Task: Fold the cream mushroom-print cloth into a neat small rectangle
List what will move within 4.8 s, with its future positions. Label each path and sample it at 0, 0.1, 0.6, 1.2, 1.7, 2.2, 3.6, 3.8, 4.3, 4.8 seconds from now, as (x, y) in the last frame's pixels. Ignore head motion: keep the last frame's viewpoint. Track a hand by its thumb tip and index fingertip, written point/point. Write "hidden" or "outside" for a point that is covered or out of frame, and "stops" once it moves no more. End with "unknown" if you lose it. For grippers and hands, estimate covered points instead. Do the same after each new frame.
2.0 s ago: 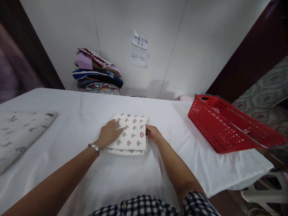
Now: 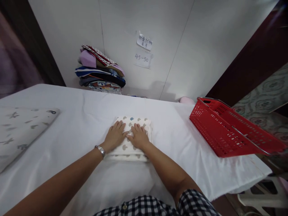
cream mushroom-print cloth: (130, 138) (130, 138) (131, 138) (130, 138) (130, 141) (130, 143) (130, 141) (130, 140) (130, 139) (149, 139)
left hand: (126, 131)/(125, 124) (125, 128)/(125, 122) (126, 127)/(124, 120) (117, 134)/(110, 130) (111, 145)/(106, 141) (110, 151)/(108, 144) (113, 166)/(126, 152) (117, 166)/(128, 152) (124, 157)/(135, 144) (134, 135)/(141, 121)
right hand: (127, 135)/(132, 127) (127, 136)/(131, 127) (138, 127)/(143, 120) (141, 147)/(140, 139) (144, 160)/(141, 153) (150, 156)/(146, 153) (149, 159)/(140, 151) (149, 155)/(141, 149) (153, 151)/(143, 145) (144, 177)/(138, 171)

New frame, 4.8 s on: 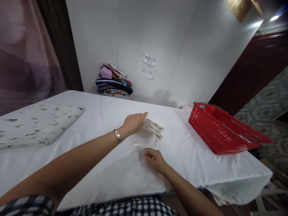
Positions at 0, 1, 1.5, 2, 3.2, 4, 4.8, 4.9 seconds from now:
cream mushroom-print cloth: (151, 127) (135, 134) (137, 132) (138, 130) (138, 131) (138, 130) (139, 136) (138, 135)
left hand: (141, 122)/(146, 113) (122, 128)/(122, 127) (123, 128)/(120, 127) (123, 124)/(123, 127) (118, 139)/(117, 139) (132, 140)/(131, 132) (135, 124)/(132, 118) (135, 124)/(131, 119)
right hand: (147, 156)/(142, 152) (153, 133)/(158, 127) (153, 133)/(154, 128) (132, 145)/(132, 134) (140, 147)/(131, 141) (148, 144)/(146, 135) (143, 125)/(146, 120) (144, 126)/(147, 121)

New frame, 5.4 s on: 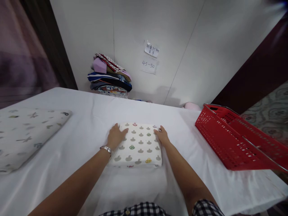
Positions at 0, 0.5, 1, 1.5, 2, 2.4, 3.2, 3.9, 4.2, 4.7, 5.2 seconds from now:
cream mushroom-print cloth: (137, 145) (135, 144) (133, 152) (133, 116) (128, 138) (128, 139) (127, 140) (128, 139) (127, 139) (125, 140) (124, 140)
left hand: (126, 129)/(117, 124) (124, 127)/(125, 128) (112, 138)/(120, 135) (111, 131)/(112, 123) (102, 157)/(111, 146) (111, 160)/(116, 150) (113, 151)/(118, 147) (111, 151)/(117, 149) (110, 157)/(116, 155) (108, 159)/(116, 157) (107, 159)/(116, 157)
right hand: (154, 130)/(159, 126) (154, 129)/(152, 122) (158, 145)/(156, 122) (161, 130)/(160, 123) (157, 152)/(154, 145) (156, 151)/(154, 146) (153, 147)/(149, 143) (153, 148)/(149, 147) (153, 150)/(148, 149) (132, 136)/(128, 135) (110, 124)/(113, 122)

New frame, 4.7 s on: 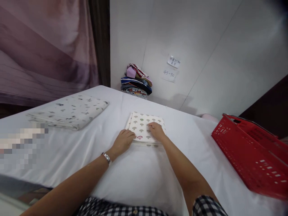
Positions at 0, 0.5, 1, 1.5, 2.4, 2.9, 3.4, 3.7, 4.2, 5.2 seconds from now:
left hand: (132, 138)/(137, 138) (131, 138)/(137, 139) (128, 136)/(135, 136) (125, 134)/(131, 132) (129, 134)/(128, 130) (130, 134)/(128, 131) (128, 136)/(128, 129) (127, 136)/(128, 130) (126, 137)/(126, 136) (136, 139)/(139, 133)
right hand: (150, 127)/(147, 125) (134, 115)/(136, 113) (135, 111)/(136, 110) (132, 114)/(132, 112) (132, 132)/(131, 134) (133, 126)/(130, 127) (135, 116)/(132, 116) (135, 112)/(133, 114) (131, 114)/(130, 113) (164, 143)/(161, 137)

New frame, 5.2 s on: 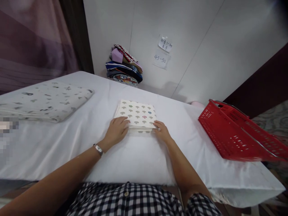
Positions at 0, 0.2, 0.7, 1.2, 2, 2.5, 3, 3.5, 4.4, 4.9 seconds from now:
left hand: (126, 127)/(130, 121) (134, 127)/(137, 124) (136, 123)/(137, 123) (144, 126)/(148, 126) (153, 126)/(155, 127) (153, 126)/(154, 129) (153, 126)/(155, 128) (152, 127)/(154, 128) stops

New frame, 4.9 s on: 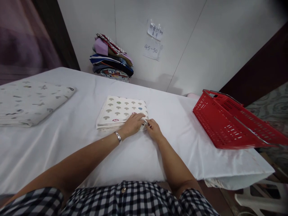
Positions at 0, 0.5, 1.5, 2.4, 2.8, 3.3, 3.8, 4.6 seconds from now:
left hand: (140, 123)/(144, 124) (140, 122)/(143, 124) (142, 123)/(145, 124) (145, 124)/(146, 126) (143, 125)/(144, 125) (141, 124)/(145, 123) (131, 123)/(135, 121) (128, 121)/(131, 120)

